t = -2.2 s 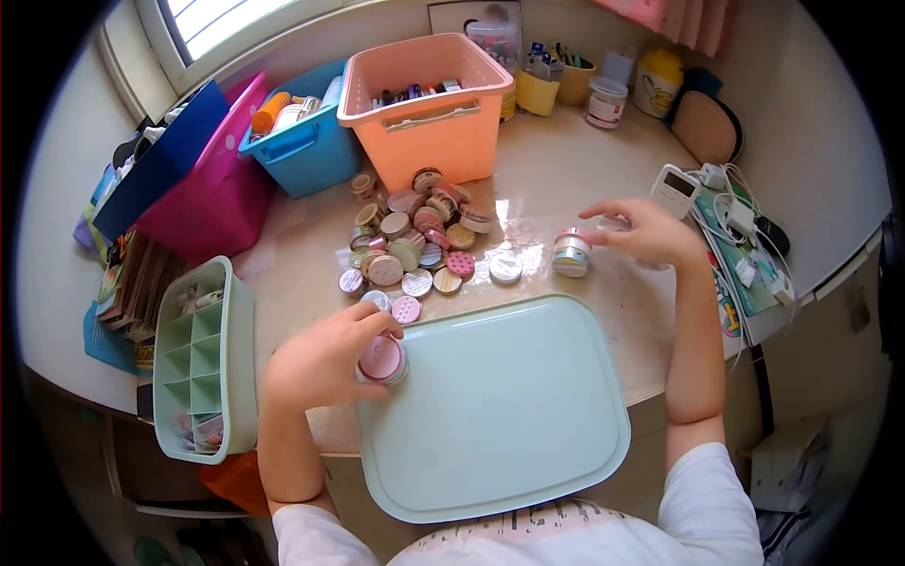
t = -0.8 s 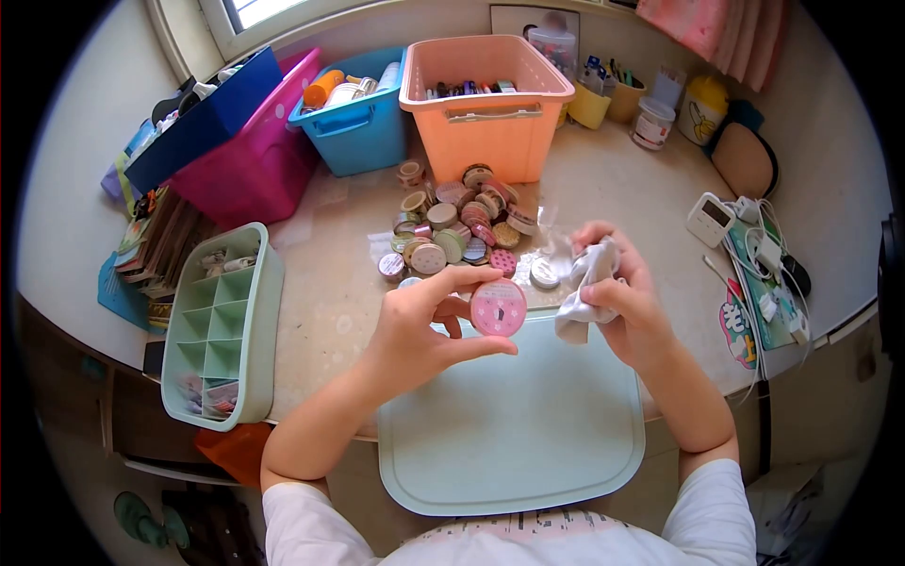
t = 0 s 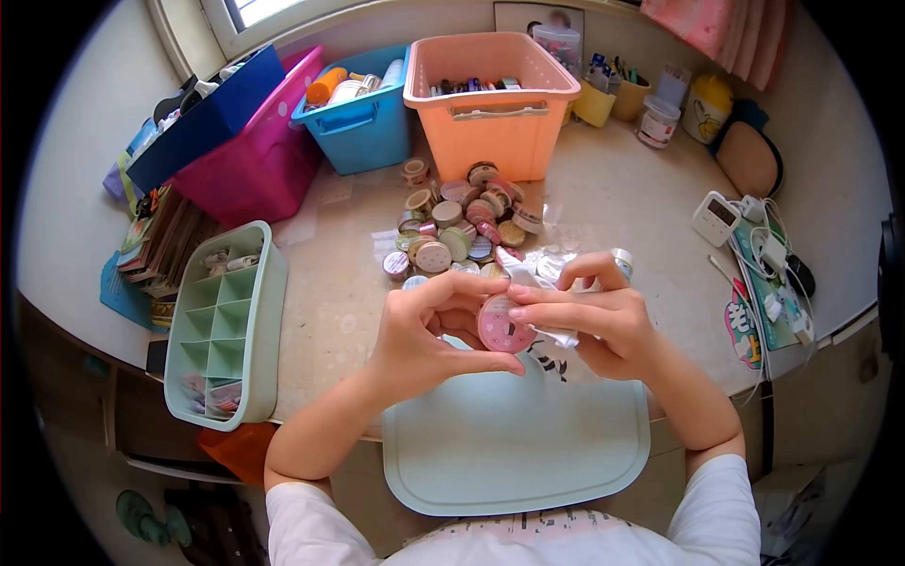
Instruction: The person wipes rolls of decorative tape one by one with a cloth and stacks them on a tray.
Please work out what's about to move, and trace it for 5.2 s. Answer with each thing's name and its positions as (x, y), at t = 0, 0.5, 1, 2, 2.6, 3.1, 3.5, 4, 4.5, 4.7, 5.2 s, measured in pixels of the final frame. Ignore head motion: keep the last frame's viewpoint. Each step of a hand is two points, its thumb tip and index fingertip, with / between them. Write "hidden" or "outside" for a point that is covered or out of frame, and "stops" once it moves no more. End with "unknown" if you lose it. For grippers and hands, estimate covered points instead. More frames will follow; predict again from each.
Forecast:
white cloth with black print: (542, 311) (529, 324) (551, 298) (557, 308) (561, 287) (519, 300) (548, 283) (550, 297) (552, 292) (535, 305) (561, 312)
bright pink patterned tape roll: (505, 324) (506, 337) (509, 316) (504, 328) (519, 359) (481, 345) (499, 322) (518, 298) (498, 296) (504, 320) (511, 324)
left hand: (515, 361)/(510, 284) (512, 365)/(515, 309) (524, 351)/(511, 283) (505, 378)/(501, 298) (500, 407)/(516, 334) (466, 397)/(478, 305) (499, 370)/(495, 282) (489, 323)/(503, 288) (485, 311)/(484, 283) (502, 328)/(503, 302) (504, 342)/(499, 315)
right hand: (556, 324)/(522, 314) (552, 377)/(508, 386) (552, 292)/(543, 253) (572, 314)/(536, 312) (595, 252)/(564, 226) (545, 334)/(531, 253) (586, 266)/(581, 253) (534, 318)/(549, 280) (540, 324)/(538, 284) (536, 337)/(531, 313) (553, 348)/(561, 322)

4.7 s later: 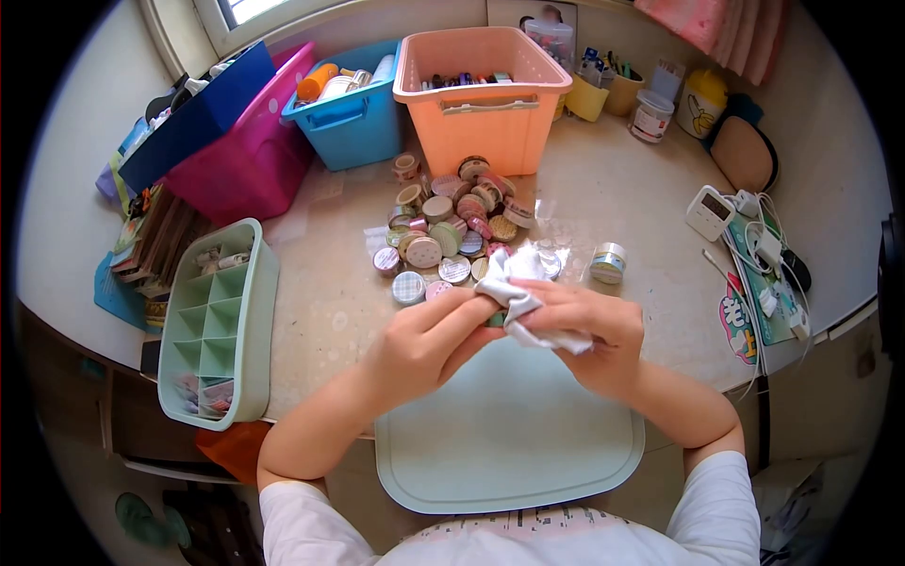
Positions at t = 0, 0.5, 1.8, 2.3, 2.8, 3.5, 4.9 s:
white cloth with black print: (526, 300) (552, 306) (547, 316) (542, 323) (545, 309) (651, 207) (637, 234)
bright pink patterned tape roll: (496, 316) (509, 318) (501, 322) (493, 332) (501, 314) (406, 332) (421, 330)
left hand: (492, 323)/(493, 296) (495, 338)/(489, 310) (485, 323)/(505, 294) (495, 325)/(507, 290) (486, 317)/(497, 283) (404, 362)/(415, 306) (449, 353)/(462, 292)
right hand: (528, 332)/(522, 308) (544, 344)/(552, 316) (531, 330)/(531, 305) (525, 333)/(523, 311) (533, 325)/(536, 300) (660, 184)/(657, 167) (610, 250)/(621, 244)

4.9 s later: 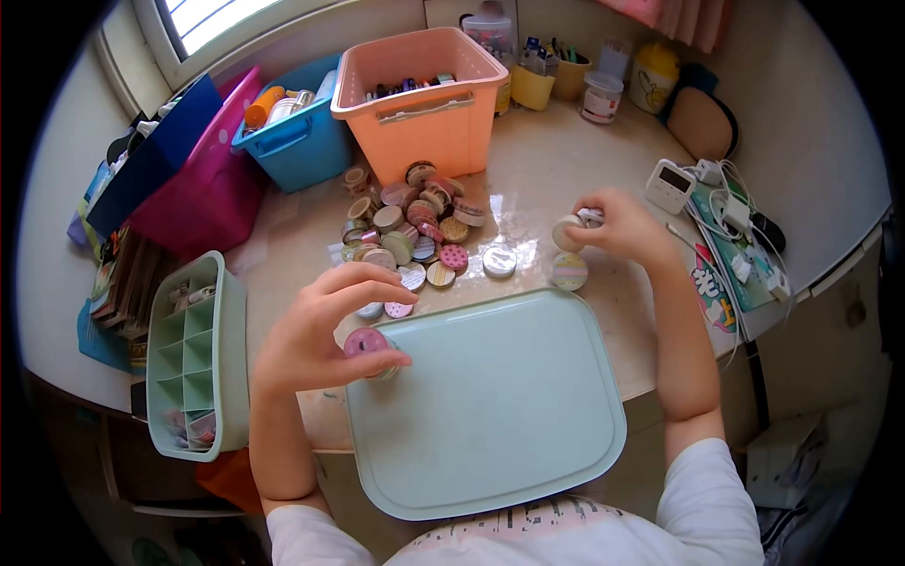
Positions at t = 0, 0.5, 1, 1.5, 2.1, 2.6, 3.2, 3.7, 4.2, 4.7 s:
white cloth with black print: (591, 218) (518, 297) (494, 279) (486, 329) (495, 311) (504, 291) (482, 285) (493, 306) (497, 300) (508, 304)
cream tape roll: (568, 233) (469, 290) (426, 316) (417, 326) (420, 309) (414, 296) (419, 309) (431, 306) (442, 299) (447, 311)
left hand: (405, 361)/(408, 301) (465, 354)/(451, 273) (456, 345)/(436, 284) (445, 342)/(433, 296) (456, 338)/(435, 271) (442, 323)/(417, 266) (444, 338)/(421, 281) (441, 334)/(438, 265) (440, 326)/(430, 293) (459, 332)/(438, 280)
right hand: (564, 238)/(577, 229) (483, 280)/(480, 286) (501, 290)/(481, 237) (495, 352)/(454, 344) (494, 283)/(470, 275) (524, 308)/(470, 256) (495, 339)/(457, 341) (488, 290)/(457, 253) (485, 312)/(486, 259) (487, 312)/(480, 283)

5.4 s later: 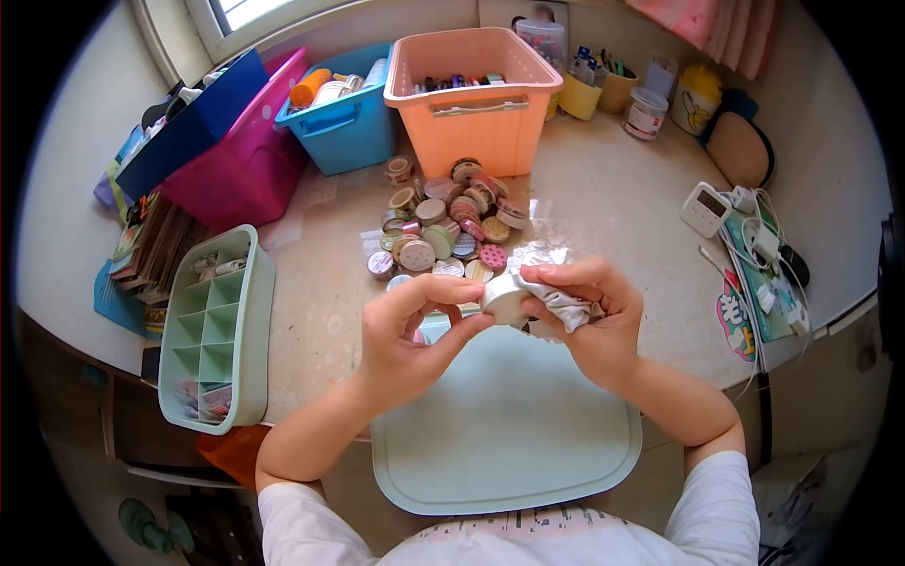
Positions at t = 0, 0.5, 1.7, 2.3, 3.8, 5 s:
white cloth with black print: (556, 303) (556, 300) (547, 324) (542, 306) (538, 340) (527, 325)
cream tape roll: (506, 299) (509, 295) (498, 316) (495, 318) (414, 341) hidden
blue and yellow striped tape roll: (593, 276) (593, 276) (593, 276) hidden (486, 333) (482, 329)
left hand: (484, 324)/(480, 286) (483, 322)/(474, 288) (488, 330)/(493, 278) (488, 340)/(491, 289) (482, 356)/(482, 295) (489, 358)/(477, 301)
right hand: (531, 309)/(539, 278) (530, 300)/(543, 265) (515, 327)/(523, 296) (514, 320)/(519, 277) (492, 369)/(487, 303) (528, 357)/(501, 347)

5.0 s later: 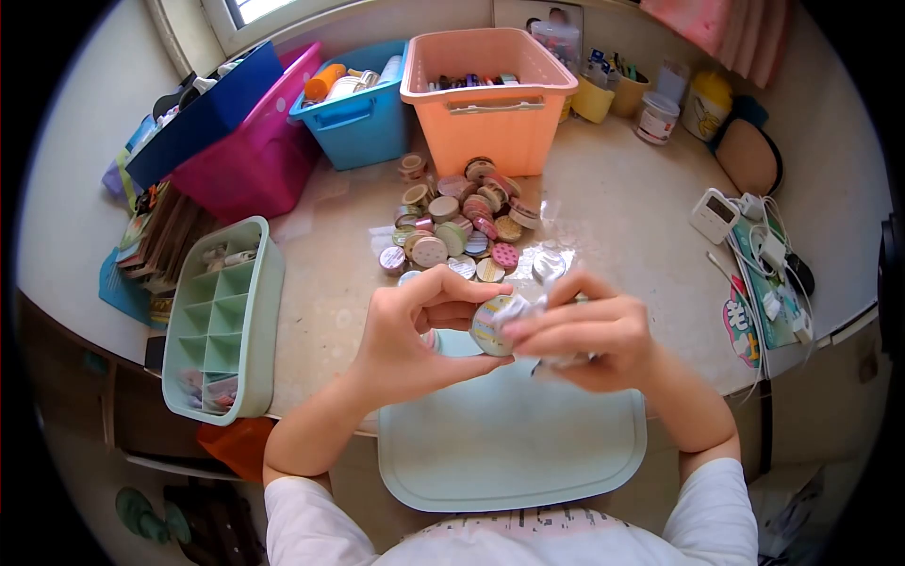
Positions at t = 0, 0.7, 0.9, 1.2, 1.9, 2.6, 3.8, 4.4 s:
white cloth with black print: (540, 323) (537, 317) (537, 318) (545, 309) (502, 271) (520, 321) (535, 343) (534, 342)
blue and yellow striped tape roll: (496, 325) (505, 304) (510, 301) (509, 309) (498, 315) (475, 302) (517, 311) (516, 309)
left hand: (502, 355)/(492, 298) (495, 334)/(509, 276) (491, 330)/(486, 279) (499, 337)/(495, 277) (500, 352)/(461, 265) (494, 323)/(461, 285) (495, 339)/(495, 306) (488, 334)/(494, 317)
right hand: (540, 354)/(515, 343) (525, 322)/(516, 268) (533, 324)/(528, 272) (534, 325)/(533, 293) (527, 323)/(506, 290) (525, 336)/(509, 275) (541, 330)/(545, 305) (539, 331)/(543, 305)

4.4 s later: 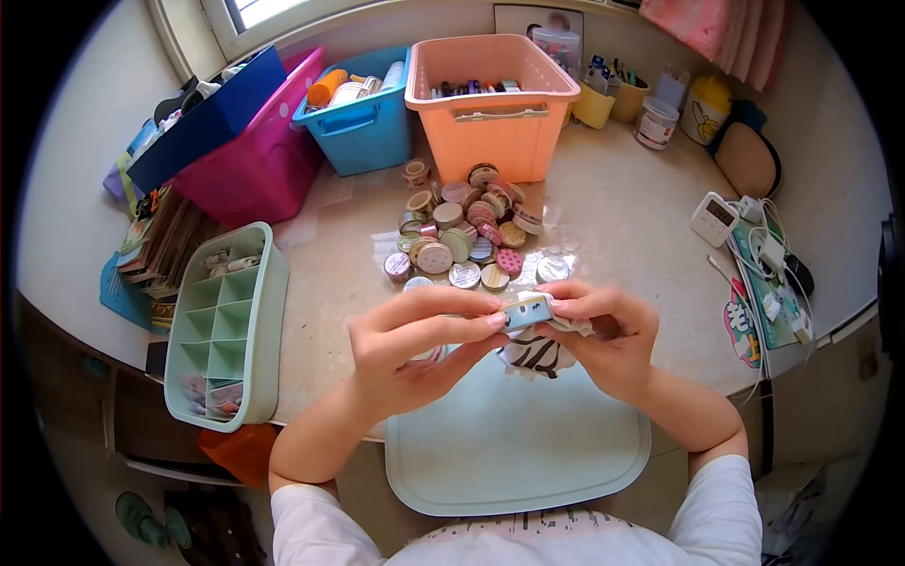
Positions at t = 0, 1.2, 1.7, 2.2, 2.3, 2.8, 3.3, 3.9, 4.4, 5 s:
white cloth with black print: (542, 347) (541, 352) (538, 361) (587, 311) (622, 284) (603, 293) (573, 328) (574, 339) (578, 294) (546, 344)
blue and yellow striped tape roll: (525, 314) (523, 323) (522, 320) (384, 314) (393, 329) (411, 335) hidden hidden (441, 351) (441, 351)
white tape roll: (553, 270) (553, 270) (553, 270) (553, 270) (553, 270) (553, 270) (513, 324) (516, 343) (503, 324) (502, 344)
left hand: (498, 339)/(504, 322) (503, 351)/(506, 312) (499, 344)/(508, 297) (383, 350)/(386, 287) (383, 363)/(394, 302) (411, 370)/(431, 313) (503, 360)/(507, 290) (515, 384)/(513, 311) (513, 348)/(495, 291) (518, 369)/(500, 323)
right hand: (547, 335)/(551, 310) (542, 332)/(540, 323) (545, 344)/(544, 328) (581, 262)/(570, 253) (605, 242)/(586, 232) (568, 287)/(570, 254) (525, 361)/(518, 298) (525, 380)/(519, 315) (563, 319)/(592, 255) (548, 349)/(532, 329)

